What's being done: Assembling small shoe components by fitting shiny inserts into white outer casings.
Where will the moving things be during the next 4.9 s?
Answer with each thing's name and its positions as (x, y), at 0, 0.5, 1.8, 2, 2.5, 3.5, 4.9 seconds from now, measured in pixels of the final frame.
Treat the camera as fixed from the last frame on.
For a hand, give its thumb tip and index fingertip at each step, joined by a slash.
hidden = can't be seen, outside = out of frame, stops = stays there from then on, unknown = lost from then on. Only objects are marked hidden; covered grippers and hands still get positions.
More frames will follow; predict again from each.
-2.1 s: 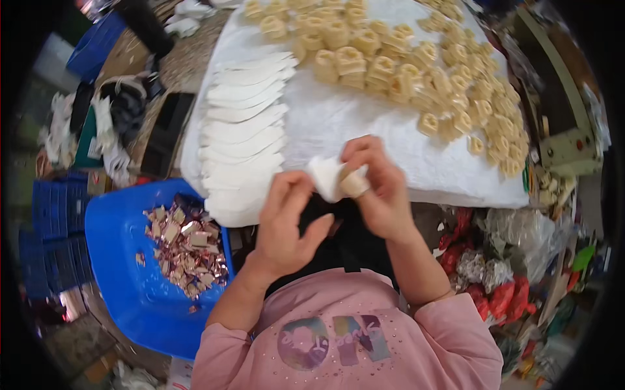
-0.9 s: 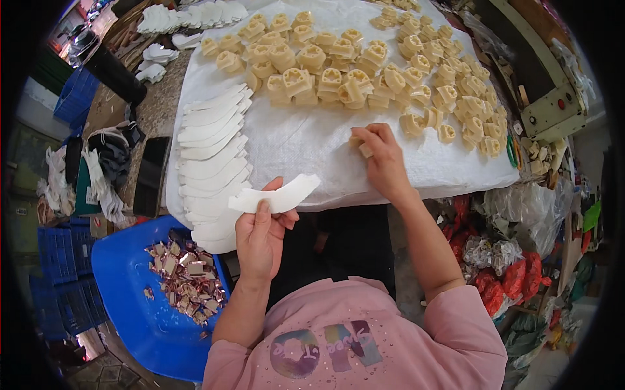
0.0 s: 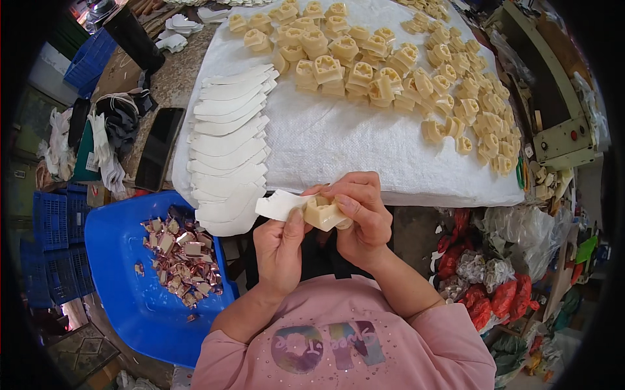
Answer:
curved white strip with shiny pink face: (288, 205) (298, 206) (326, 227) (316, 216) (346, 208) (342, 230) (342, 208)
beige plastic shoe heel: (322, 213) (323, 205) (339, 231) (324, 209) (342, 220) (348, 230) (346, 209)
left hand: (294, 212)/(315, 193) (287, 205)/(297, 194) (334, 223)/(325, 221) (310, 217)/(314, 215) (329, 236)/(330, 229) (332, 232)/(327, 232) (337, 215)/(333, 210)
right hand: (331, 207)/(336, 201) (334, 216)/(335, 211) (335, 231)/(329, 226) (326, 224)/(329, 209) (369, 206)/(351, 200) (345, 226)/(336, 207) (369, 206)/(354, 192)

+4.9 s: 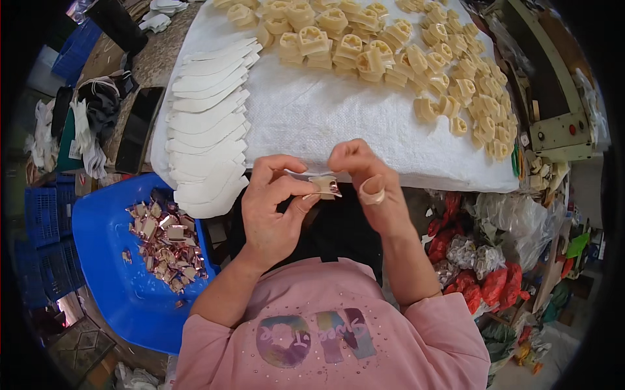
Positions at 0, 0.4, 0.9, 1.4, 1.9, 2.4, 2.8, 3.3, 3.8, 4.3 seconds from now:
curved white strip with shiny pink face: (323, 186) (310, 190) (314, 204) (300, 183) (296, 183) (320, 188) (316, 203) (319, 200) (312, 184) (222, 187)
beige plastic shoe heel: (323, 186) (319, 197) (323, 208) (306, 192) (305, 183) (314, 184) (317, 197) (315, 195) (310, 190) (218, 193)
left hand: (318, 194)/(313, 189) (299, 196)/(310, 156) (299, 200)/(311, 155) (290, 184)/(291, 150) (266, 176)/(287, 136) (333, 203)/(314, 163) (319, 207)/(319, 176) (331, 199)/(310, 180) (323, 189)/(302, 176) (230, 194)/(203, 181)
right hand: (351, 183)/(336, 169) (324, 208)/(329, 161) (322, 176)/(305, 180) (318, 194)/(296, 168) (326, 175)/(301, 159) (327, 180)/(326, 174) (326, 181)/(332, 183) (329, 175)/(315, 177) (323, 176)/(308, 168) (283, 167)/(275, 146)

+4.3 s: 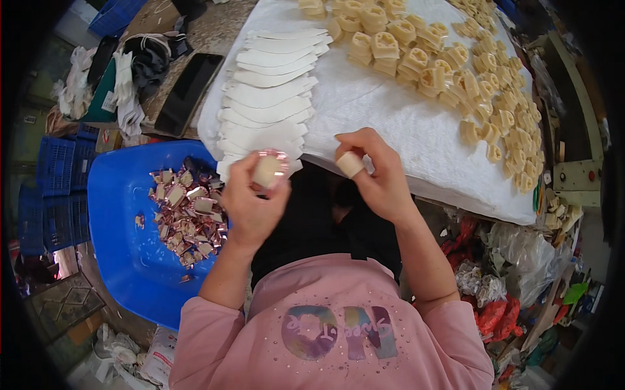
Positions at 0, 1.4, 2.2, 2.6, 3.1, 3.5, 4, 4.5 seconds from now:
curved white strip with shiny pink face: hidden (235, 162) (235, 162) (244, 159) (242, 159) (240, 159) (266, 133) (375, 126)
left hand: (278, 174)/(255, 155) (235, 175)/(219, 153) (251, 177)/(243, 156) (255, 175)/(243, 154) (256, 179)/(243, 157) (256, 176)/(240, 155) (255, 179)/(238, 150) (289, 184)/(287, 157)
right hand: (343, 159)/(339, 137) (261, 166)/(259, 156) (289, 170)/(278, 154) (289, 164)/(283, 158) (297, 152)/(282, 148) (291, 158)/(282, 149) (302, 119)/(292, 109) (372, 136)/(374, 125)

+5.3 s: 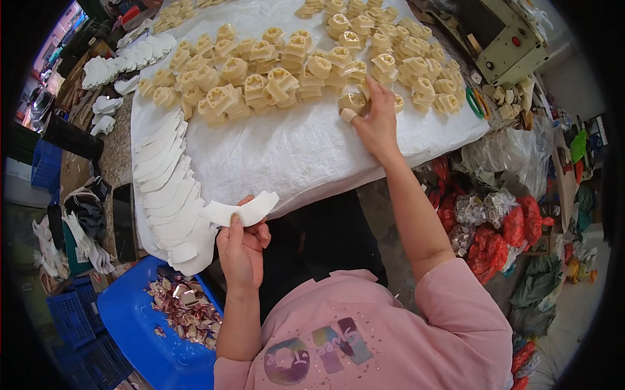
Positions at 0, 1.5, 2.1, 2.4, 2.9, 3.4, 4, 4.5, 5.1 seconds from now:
curved white strip with shiny pink face: (241, 212) (251, 167) (239, 198) (224, 225) (207, 239) (219, 233) (241, 221) (257, 222) (267, 239)
beige plastic shoe heel: hidden (310, 139) (312, 159) (267, 222) (264, 235) (268, 226) (268, 218) (270, 220) (286, 242)
beige plastic shoe heel: (352, 102) (302, 138) (270, 153) stops
left hand: (232, 213)/(251, 197) (243, 172)/(261, 154) (241, 200)/(252, 180) (229, 222)/(245, 199) (235, 236)/(256, 209) (243, 233)/(260, 207) (251, 227)/(256, 216) (257, 234)/(256, 216) (281, 233)/(272, 238)
right hand: (350, 112)/(368, 78) (317, 144)/(304, 132) (318, 163)/(312, 139) (284, 217)/(272, 206) (279, 226)/(268, 227) (279, 220)/(270, 217) (296, 227)/(282, 224) (288, 223)/(280, 221) (299, 238)/(282, 242)

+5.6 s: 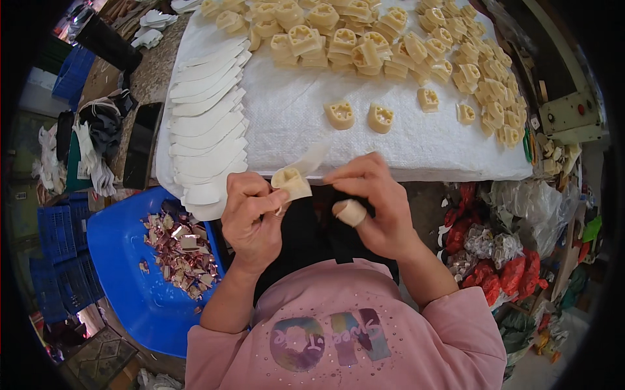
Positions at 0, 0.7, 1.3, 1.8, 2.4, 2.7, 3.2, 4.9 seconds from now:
curved white strip with shiny pink face: (305, 166) (338, 189) (332, 219) (329, 200) (330, 203) (328, 210) (313, 190) (323, 193)
beige plastic shoe heel: (291, 182) (334, 196) (332, 214) (329, 197) (331, 202) (330, 200) (318, 204) (316, 190)
left hand: (291, 197)/(285, 200) (325, 208)/(323, 208) (326, 215)/(322, 223) (317, 196)/(310, 187) (328, 201)/(319, 196) (326, 217)/(325, 211) (313, 202)/(321, 168) (334, 208)/(308, 162)
right hand: (332, 211)/(336, 190) (356, 193)/(336, 184) (337, 213)/(323, 185) (335, 193)/(325, 177) (346, 194)/(342, 185) (339, 203)/(325, 171) (322, 218)/(320, 185) (331, 183)/(328, 177)

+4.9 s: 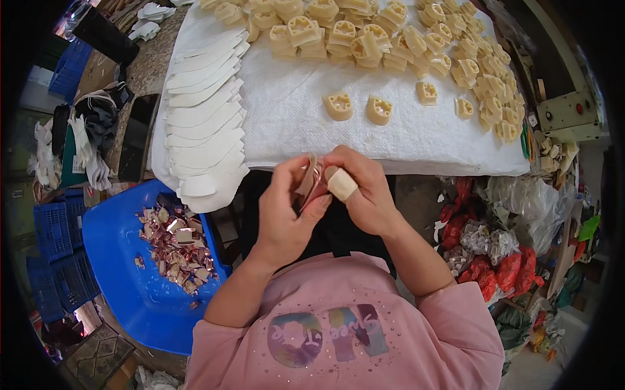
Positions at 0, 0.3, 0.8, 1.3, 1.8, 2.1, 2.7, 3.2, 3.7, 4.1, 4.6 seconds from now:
curved white strip with shiny pink face: (316, 184) (313, 203) (319, 197) (313, 182) (209, 196) (145, 230) hidden hidden hidden hidden hidden
beige plastic shoe heel: (310, 181) (316, 193) (316, 193) (310, 187) (207, 202) (145, 232) hidden hidden hidden hidden hidden
curved white strip with shiny pink face: hidden hidden hidden hidden hidden (207, 185) (207, 185) (207, 185) (204, 182) (285, 113) (285, 156)
left hand: (328, 198)/(301, 153) (317, 199)/(314, 169) (333, 196)/(310, 172) (327, 186)/(300, 168) (222, 201)/(197, 188) (153, 228)/(132, 226) (200, 184)/(190, 174) (196, 185)/(188, 178) (198, 183)/(195, 176) (195, 191)/(168, 182) (278, 159)/(288, 140)
right hand: (324, 173)/(321, 168) (324, 175)/(321, 182) (328, 173)/(312, 173) (324, 172)/(309, 167) (282, 168)/(271, 152) (260, 173)/(240, 159) (238, 207)/(227, 202) (230, 208)/(217, 206) (225, 180)/(221, 180) (307, 124)/(301, 106) (359, 135)/(365, 111)

